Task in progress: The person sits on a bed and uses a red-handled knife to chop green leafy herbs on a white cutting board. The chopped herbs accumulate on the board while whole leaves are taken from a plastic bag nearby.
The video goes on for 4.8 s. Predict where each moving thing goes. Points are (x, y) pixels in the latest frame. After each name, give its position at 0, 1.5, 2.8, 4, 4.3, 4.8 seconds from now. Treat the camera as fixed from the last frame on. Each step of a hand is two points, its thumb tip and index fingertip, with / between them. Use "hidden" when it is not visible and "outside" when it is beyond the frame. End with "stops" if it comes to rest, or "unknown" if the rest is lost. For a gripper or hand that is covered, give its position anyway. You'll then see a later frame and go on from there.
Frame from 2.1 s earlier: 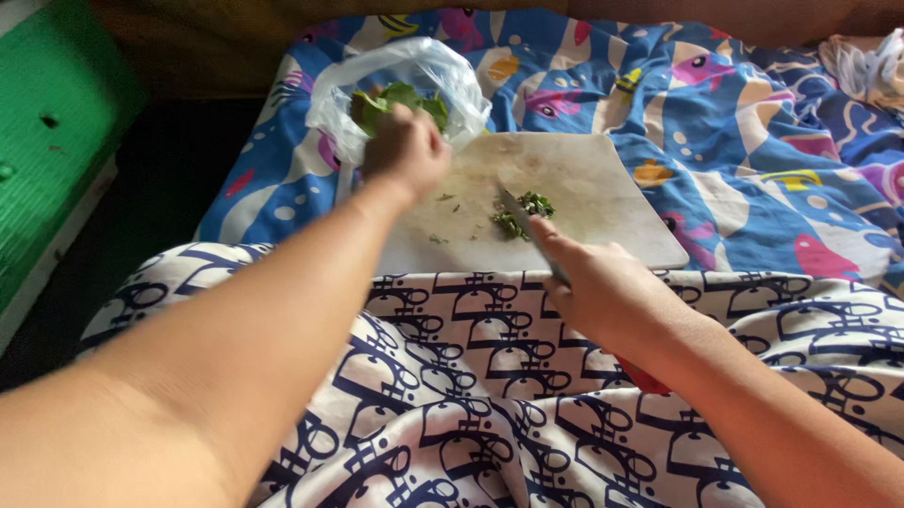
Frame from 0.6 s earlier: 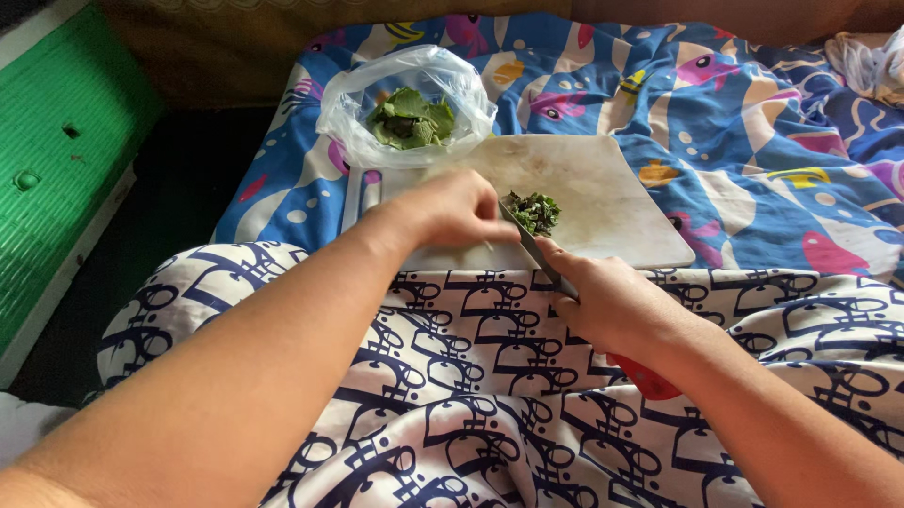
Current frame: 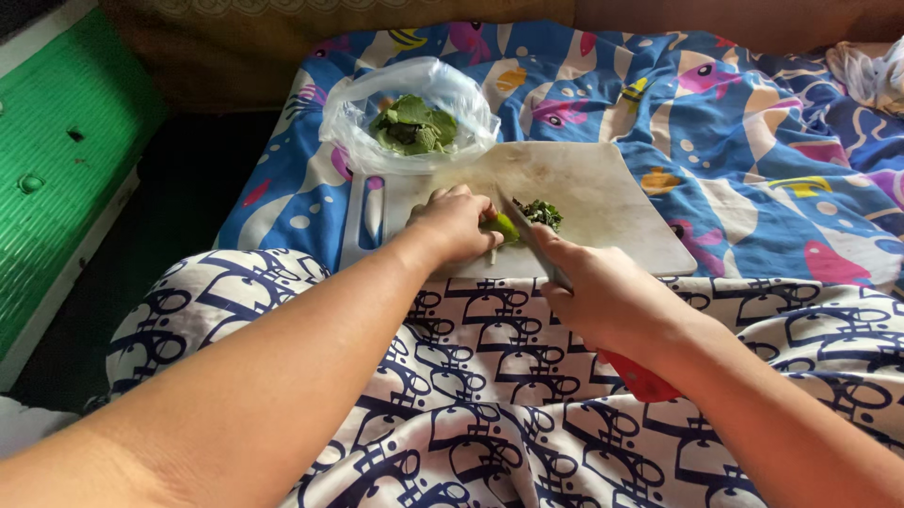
red-handled knife: (561, 279) (549, 282) (548, 284) (525, 258) (531, 285) (540, 277)
left hand: (499, 243)/(490, 215) (500, 247)/(493, 218) (497, 247)/(487, 218) (489, 252)/(484, 234) (490, 252)/(482, 234) (492, 251)/(477, 219)
right hand: (545, 295)/(534, 230) (554, 301)/(533, 242) (547, 301)/(523, 240) (524, 275)/(506, 216) (540, 306)/(513, 240) (534, 293)/(514, 223)

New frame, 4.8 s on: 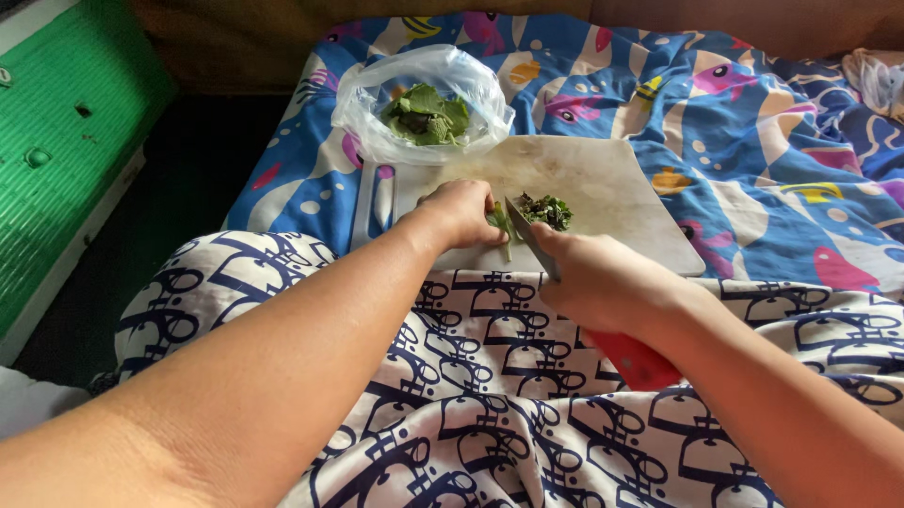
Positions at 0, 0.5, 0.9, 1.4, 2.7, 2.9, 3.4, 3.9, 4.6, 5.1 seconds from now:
red-handled knife: (552, 271) (525, 248) (558, 303) (540, 265) (554, 301) (552, 264) (521, 250) (523, 250) (536, 266) (553, 277)
right hand: (546, 287)/(528, 217) (531, 268)/(511, 205) (560, 320)/(532, 252) (539, 281)/(509, 224) (553, 314)/(533, 251) (546, 279)/(522, 212) (525, 261)/(512, 232) (530, 262)/(517, 244) (552, 282)/(524, 238) (559, 293)/(527, 237)

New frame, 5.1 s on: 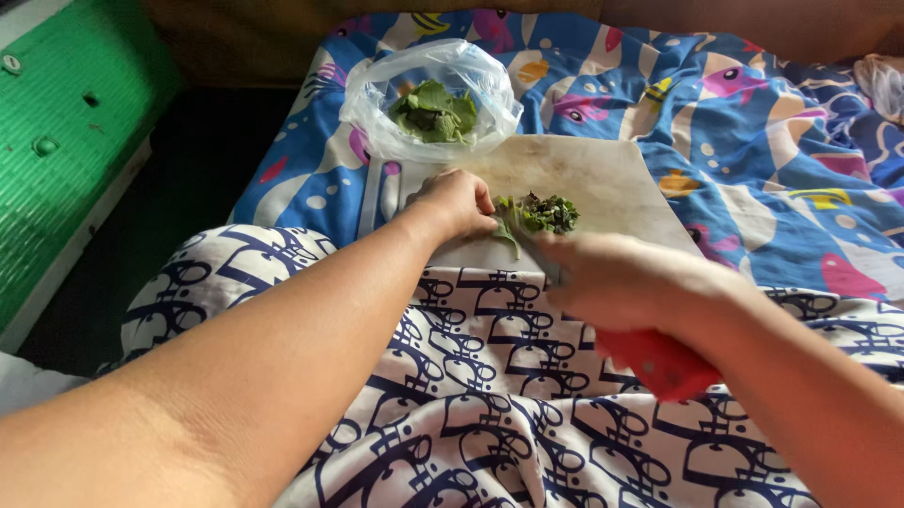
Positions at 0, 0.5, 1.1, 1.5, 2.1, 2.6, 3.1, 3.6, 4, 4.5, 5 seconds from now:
red-handled knife: (558, 278) (528, 246) (556, 282) (532, 248) (531, 270) (548, 288) (551, 249) (527, 259) (524, 264) (549, 288) (597, 266)
left hand: (493, 232)/(488, 215) (494, 230)/(488, 212) (493, 226)/(490, 211) (491, 219)/(487, 207) (489, 226)/(485, 214) (489, 224)/(485, 211) (490, 222)/(482, 212) (488, 223)/(481, 213) (487, 222)/(483, 215) (484, 217)/(482, 210) (489, 204)/(493, 193)
right hand: (564, 294)/(532, 237) (536, 256)/(521, 237) (556, 294)/(529, 237) (531, 259)/(504, 222) (535, 279)/(515, 245) (558, 304)/(534, 246) (538, 257)/(510, 214) (528, 269)/(509, 246) (528, 277)/(519, 266) (555, 310)/(526, 255) (571, 287)/(549, 226)

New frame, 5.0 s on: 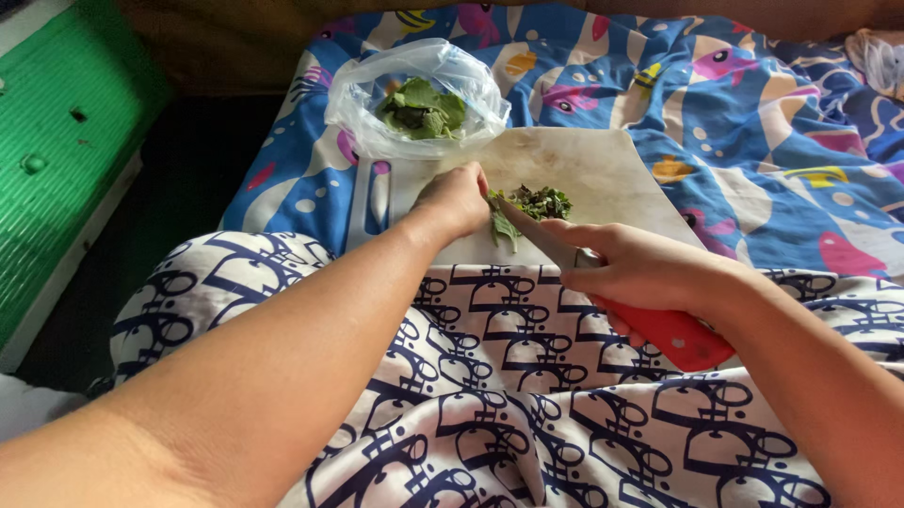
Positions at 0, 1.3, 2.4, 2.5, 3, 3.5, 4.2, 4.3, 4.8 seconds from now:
red-handled knife: (585, 261) (604, 240) (603, 242) (606, 243) (604, 243) (591, 253) (586, 264) (584, 265) (567, 262)
small bunch of green leaves: (501, 222) (505, 211) (479, 213) (471, 217) (471, 217) (504, 210) (491, 213) (494, 214) (502, 213)
left hand: (478, 203)/(481, 192) (537, 212)/(479, 185) (483, 188)/(492, 189) (484, 177)/(489, 176) (466, 192)/(464, 190) (498, 218)/(497, 202) (488, 213)/(496, 204) (485, 210)/(488, 199) (493, 219)/(489, 212)
right hand: (559, 283)/(536, 223) (574, 247)/(572, 192) (574, 248)/(576, 194) (575, 248)/(575, 195) (573, 251)/(577, 193) (559, 268)/(553, 204) (558, 280)/(541, 218) (558, 281)/(543, 216) (544, 276)/(533, 210)

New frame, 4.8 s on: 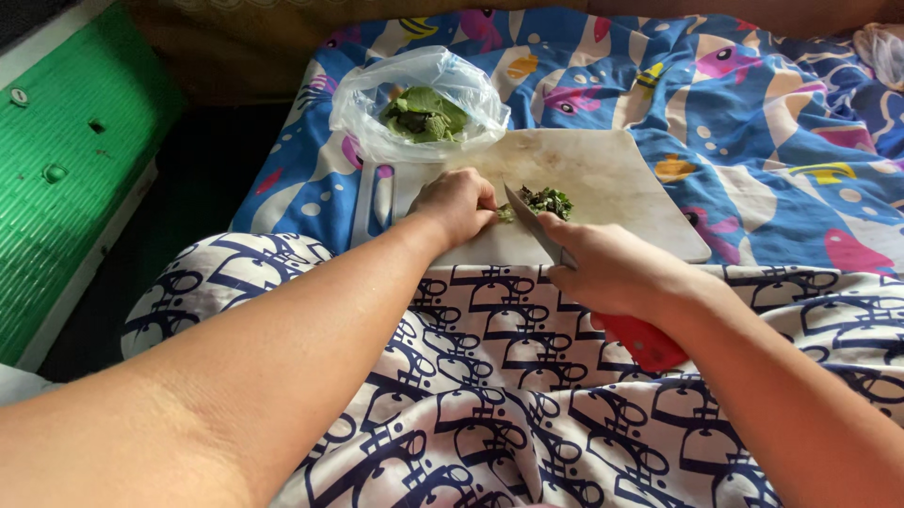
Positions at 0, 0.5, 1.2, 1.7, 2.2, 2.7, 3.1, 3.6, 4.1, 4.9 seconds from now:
red-handled knife: (566, 260) (549, 247) (541, 260) (564, 267) (535, 262) (562, 269) (538, 260) (558, 279) (547, 260) (543, 265)
right hand: (543, 273)/(532, 209) (537, 252)/(509, 193) (528, 269)/(510, 208) (570, 280)/(534, 216) (534, 274)/(507, 210) (567, 282)/(538, 221) (529, 269)/(502, 204) (539, 297)/(524, 235) (537, 271)/(519, 209) (531, 277)/(513, 212)

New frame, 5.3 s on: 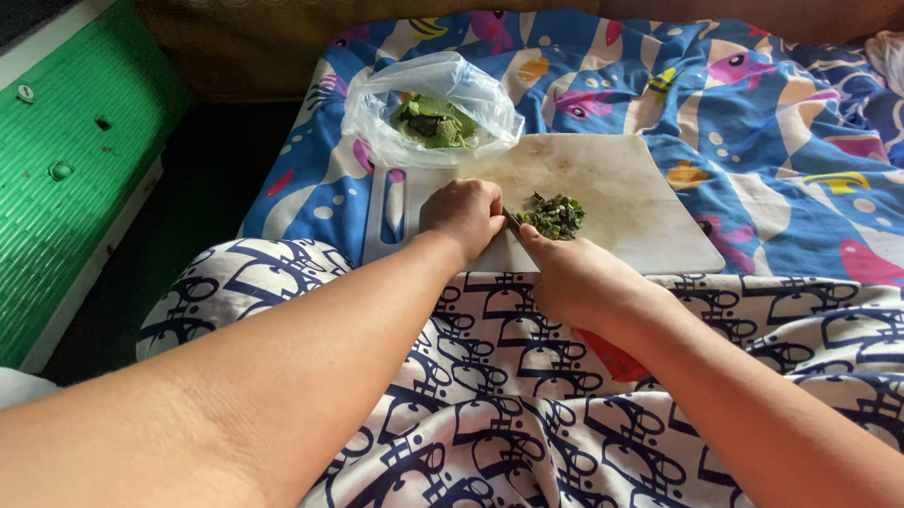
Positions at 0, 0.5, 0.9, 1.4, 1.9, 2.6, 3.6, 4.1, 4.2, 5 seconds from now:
red-handled knife: (548, 277) (570, 279) (550, 273) (565, 272) (562, 290) (544, 282) (552, 289) (550, 271) (556, 276) (557, 264)
left hand: (501, 220)/(494, 218) (498, 229)/(490, 222) (499, 227)/(493, 223) (499, 225)/(492, 220) (497, 226)/(491, 221) (494, 230)/(488, 222) (496, 227)/(487, 219) (500, 224)/(487, 195) (495, 226)/(484, 208) (499, 223)/(498, 214)
right hand: (552, 285)/(524, 218) (560, 292)/(540, 232) (546, 282)/(519, 213) (555, 289)/(534, 223) (554, 298)/(520, 222) (539, 288)/(511, 220) (552, 300)/(522, 233) (541, 282)/(518, 214) (557, 290)/(527, 223) (541, 276)/(527, 215)

